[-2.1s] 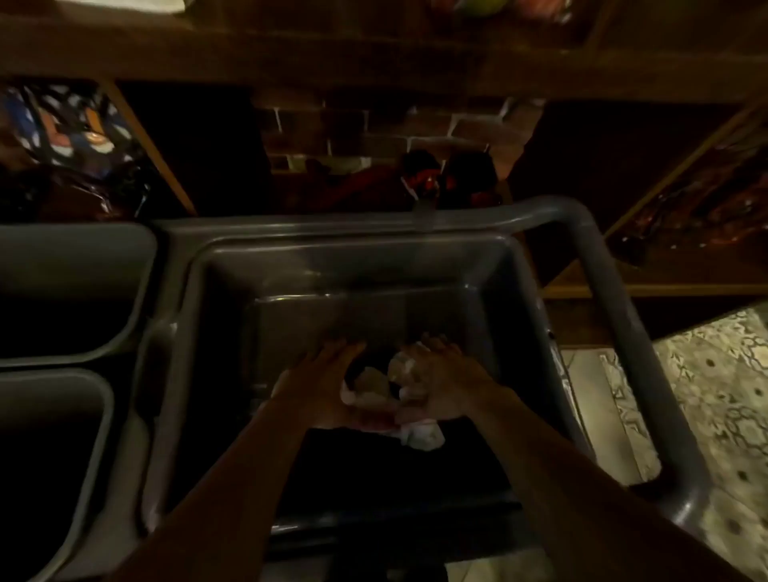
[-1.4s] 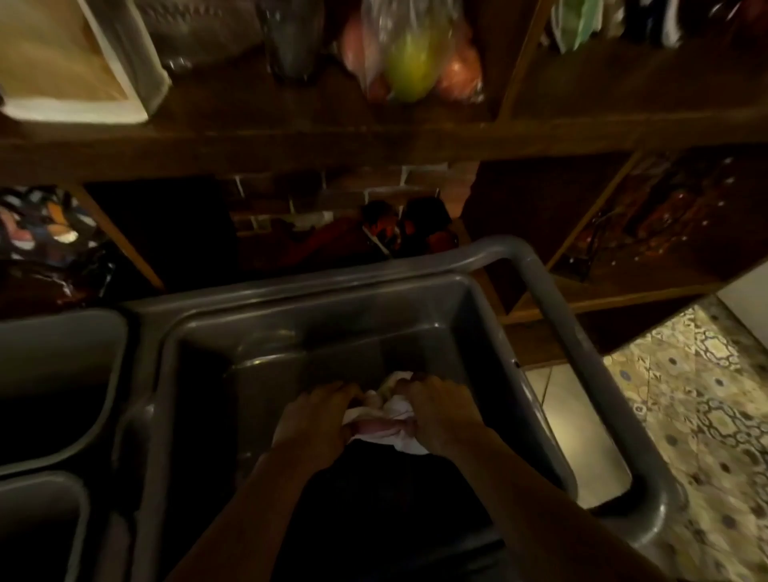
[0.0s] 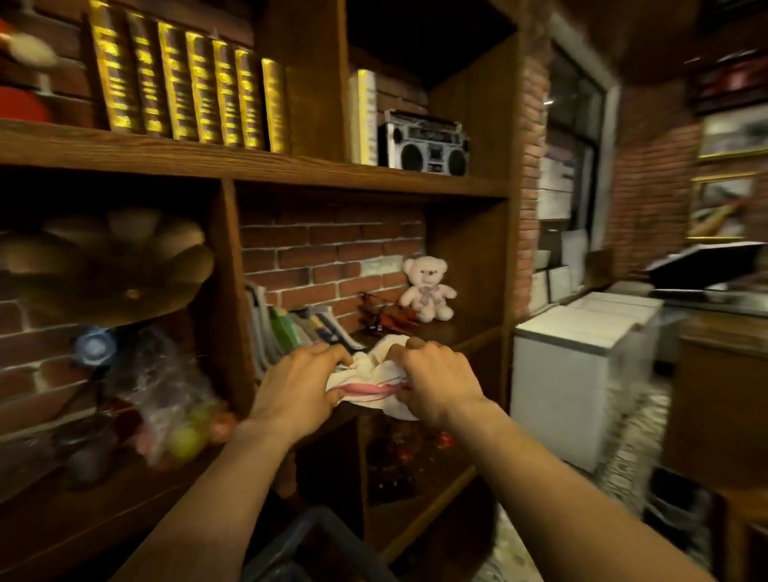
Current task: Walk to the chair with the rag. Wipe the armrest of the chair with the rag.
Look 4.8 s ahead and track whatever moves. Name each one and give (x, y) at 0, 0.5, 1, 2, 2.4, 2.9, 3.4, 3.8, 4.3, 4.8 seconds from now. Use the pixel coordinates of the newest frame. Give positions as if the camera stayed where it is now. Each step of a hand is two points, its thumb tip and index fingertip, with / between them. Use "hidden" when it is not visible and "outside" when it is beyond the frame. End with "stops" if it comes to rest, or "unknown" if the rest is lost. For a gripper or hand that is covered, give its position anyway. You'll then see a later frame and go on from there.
white and pink rag: (372, 382) (704, 407) outside outside outside outside outside outside outside outside
left hand: (348, 388)/(353, 356) (674, 412)/(689, 378) outside outside outside outside outside outside outside outside
right hand: (398, 388)/(387, 354) (739, 431)/(736, 388) outside outside outside outside outside outside outside outside

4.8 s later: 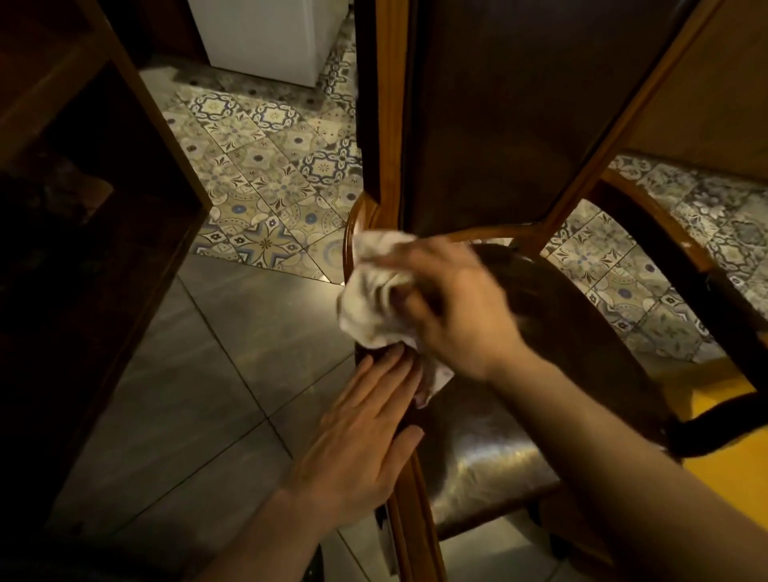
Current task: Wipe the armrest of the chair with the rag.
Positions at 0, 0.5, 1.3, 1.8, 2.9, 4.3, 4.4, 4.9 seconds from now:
white and pink rag: (382, 300) (352, 301) (344, 287) (359, 319) hidden (727, 236) (711, 224) (686, 220)
left hand: (424, 421)/(423, 363) (418, 422)/(419, 359) (418, 417)/(417, 361) (390, 442)/(401, 389) unknown
right hand: (405, 297)/(379, 259) (374, 315)/(346, 301) (368, 305)/(332, 285) (386, 369)/(340, 322) unknown

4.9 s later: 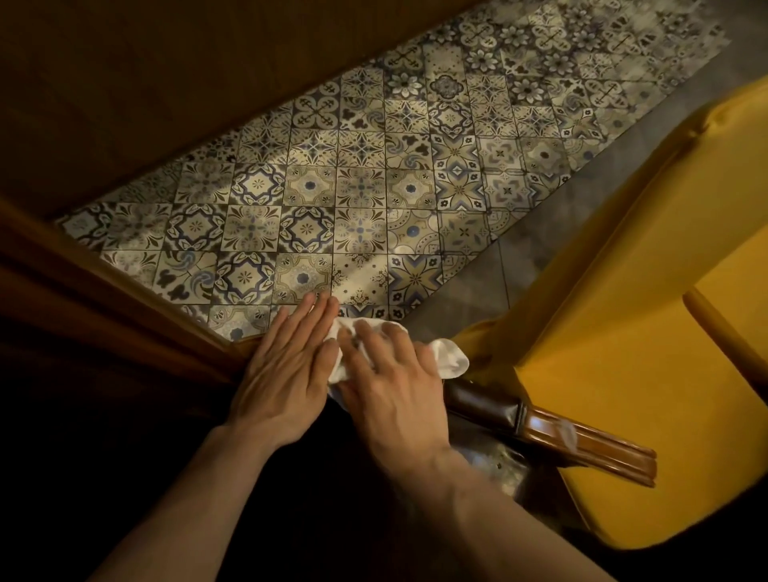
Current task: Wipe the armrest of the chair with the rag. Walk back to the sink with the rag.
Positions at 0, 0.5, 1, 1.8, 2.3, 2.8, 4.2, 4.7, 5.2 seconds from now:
white and pink rag: (378, 348) (423, 380) (529, 426) (596, 455) (589, 460) (553, 427) hidden hidden hidden
left hand: (328, 340)/(331, 294) (341, 346)/(337, 296) (423, 358)/(410, 301) (505, 393)/(498, 340) (506, 392)/(494, 340) (513, 395)/(496, 341) unknown
right hand: (340, 382)/(350, 336) (425, 419)/(417, 377) (543, 440)/(531, 383) (594, 475)/(580, 431) (597, 446)/(582, 407) (542, 419)/(549, 358) unknown

